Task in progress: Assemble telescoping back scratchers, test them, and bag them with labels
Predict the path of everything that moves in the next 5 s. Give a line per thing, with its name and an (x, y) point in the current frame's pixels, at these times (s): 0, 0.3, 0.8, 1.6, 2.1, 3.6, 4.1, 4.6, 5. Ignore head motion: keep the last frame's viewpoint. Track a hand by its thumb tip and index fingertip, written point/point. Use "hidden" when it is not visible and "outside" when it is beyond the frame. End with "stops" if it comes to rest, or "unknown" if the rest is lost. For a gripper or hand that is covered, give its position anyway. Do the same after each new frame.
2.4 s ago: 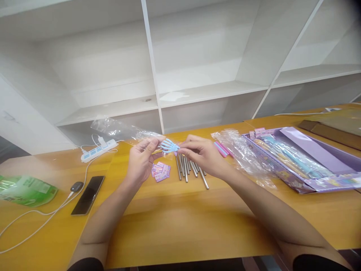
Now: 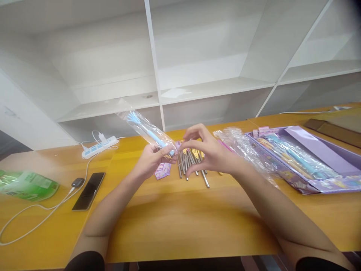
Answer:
blue back scratcher with blue handle: (150, 133) (155, 134) (160, 134) (152, 135) (152, 135) (167, 151) (162, 170) (159, 174) (156, 180)
clear plastic sleeve bag: (147, 129) (151, 128) (154, 127) (143, 126) (145, 126) (164, 143) (160, 164) (158, 168) (155, 173)
left hand: (173, 147)/(175, 151) (176, 149)/(179, 144) (175, 153)/(181, 146) (181, 164)/(185, 154) (179, 165)/(186, 156) (175, 180)/(172, 184) (152, 139)/(155, 130) (150, 143)/(152, 138) (143, 144)/(140, 146)
right hand: (183, 168)/(180, 152) (182, 160)/(180, 159) (181, 152)/(184, 155) (174, 158)/(178, 151) (175, 159)/(177, 154) (169, 160)/(172, 161) (161, 179)/(160, 179) (161, 185)/(163, 184) (159, 190)/(161, 189)

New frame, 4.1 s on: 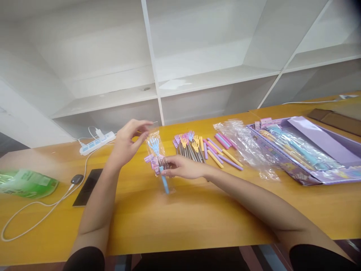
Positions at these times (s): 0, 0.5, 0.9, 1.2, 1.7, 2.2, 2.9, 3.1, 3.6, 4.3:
blue back scratcher with blue handle: (160, 166) (158, 170) (155, 176) (155, 177) (155, 177) (155, 178) (154, 184) (154, 184) (155, 183) (160, 183)
clear plastic sleeve bag: (159, 160) (156, 163) (153, 169) (153, 172) (153, 171) (154, 171) (155, 176) (155, 176) (155, 176) (159, 176)
purple label card: hidden hidden hidden hidden hidden hidden hidden hidden (165, 168) (156, 138)
left hand: (149, 134)/(152, 124) (147, 138)/(149, 133) (140, 139)/(137, 142) (143, 146)/(139, 147) (139, 152)/(143, 146) (140, 148)/(140, 146) (143, 142)/(149, 149) (145, 143)/(151, 149) (148, 142)/(154, 146) (138, 134)/(156, 140)
right hand: (159, 174)/(158, 174) (160, 181)/(162, 180) (158, 185)/(160, 184) (157, 189)/(161, 187) (158, 189)/(162, 185) (159, 188)/(162, 186) (164, 166)/(164, 166) (168, 165)/(163, 158) (171, 159)/(168, 160) (164, 137)/(167, 136)

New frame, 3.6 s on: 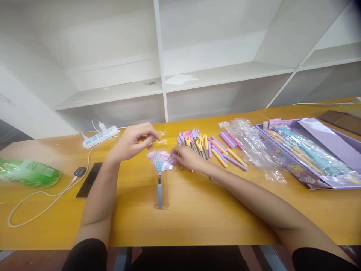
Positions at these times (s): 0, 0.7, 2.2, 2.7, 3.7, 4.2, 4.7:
blue back scratcher with blue handle: (160, 179) (165, 179) (171, 184) (174, 184) (167, 163) stops
clear plastic sleeve bag: (160, 172) (165, 172) (169, 177) (173, 176) (167, 157) stops
purple label card: (168, 164) (164, 134) (163, 150) (166, 151) (165, 133) (167, 133) (169, 134)
left hand: (154, 138)/(159, 142) (145, 128)/(163, 136) (140, 124)/(166, 135) (146, 127)/(169, 133) (167, 138)/(171, 135) (166, 137)/(171, 134) (167, 139)/(171, 138)
right hand: (174, 155)/(172, 156) (172, 132)/(175, 132) (174, 146)/(165, 147) (170, 146)/(162, 135) (175, 132)/(167, 136) (176, 139)/(172, 138) (173, 130)/(173, 130)

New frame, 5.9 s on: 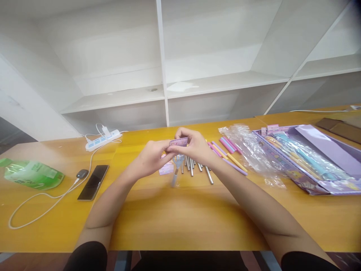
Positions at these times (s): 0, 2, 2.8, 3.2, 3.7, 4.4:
telescoping metal rod with blue claw: hidden hidden (194, 138) (200, 126) (179, 130) (150, 122)
left hand: (175, 152)/(170, 158) (161, 142)/(166, 134) (165, 143)/(169, 137) (166, 144)/(171, 138) (172, 154)/(170, 158) (165, 141)/(163, 147)
right hand: (166, 149)/(181, 144) (237, 137)/(241, 140) (193, 142)/(196, 139) (199, 121)/(202, 126) (182, 127)/(178, 130) (223, 137)/(228, 136)

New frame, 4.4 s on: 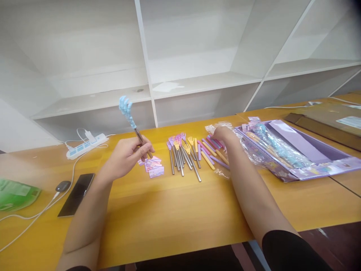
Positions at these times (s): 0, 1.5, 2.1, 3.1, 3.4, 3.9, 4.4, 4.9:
telescoping metal rod with blue claw: (134, 126) (173, 131) (184, 119) (163, 131) (167, 130) (169, 133) (169, 125) (168, 130)
blue handle grip: hidden (155, 143) (142, 142) (118, 143) (119, 142) (118, 145) (120, 143) (122, 145)
left hand: (152, 145)/(151, 151) (154, 146)/(152, 158) (146, 144)/(155, 133) (124, 144)/(129, 139) (125, 145)/(130, 140) (123, 146)/(130, 142) (129, 143)/(129, 137) (135, 141)/(132, 141)
right hand: (210, 136)/(214, 134) (177, 118)/(174, 128) (197, 104)/(193, 112) (178, 122)/(172, 126) (181, 123)/(175, 127) (181, 127)/(177, 130) (190, 121)/(190, 102) (192, 124)/(184, 125)

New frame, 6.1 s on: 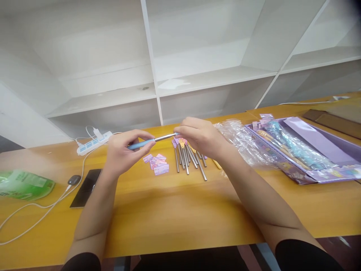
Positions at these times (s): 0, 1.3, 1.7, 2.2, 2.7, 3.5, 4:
telescoping metal rod with blue claw: (169, 136) (163, 137) (162, 136) (162, 120) (162, 110) (181, 94) (181, 95)
blue handle grip: (141, 145) (148, 140) (131, 140) (99, 128) (71, 123) (56, 124) (46, 125)
left hand: (153, 141)/(151, 140) (156, 141)/(155, 138) (153, 138)/(152, 138) (124, 125)/(126, 124) (93, 120)/(92, 119) (71, 121)/(68, 118) (76, 120)/(74, 119)
right hand: (179, 132)/(175, 136) (169, 139)/(168, 139) (173, 132)/(172, 137) (196, 113)/(195, 117) (225, 102)/(224, 103) (298, 76)/(278, 71) (294, 76)/(273, 75)

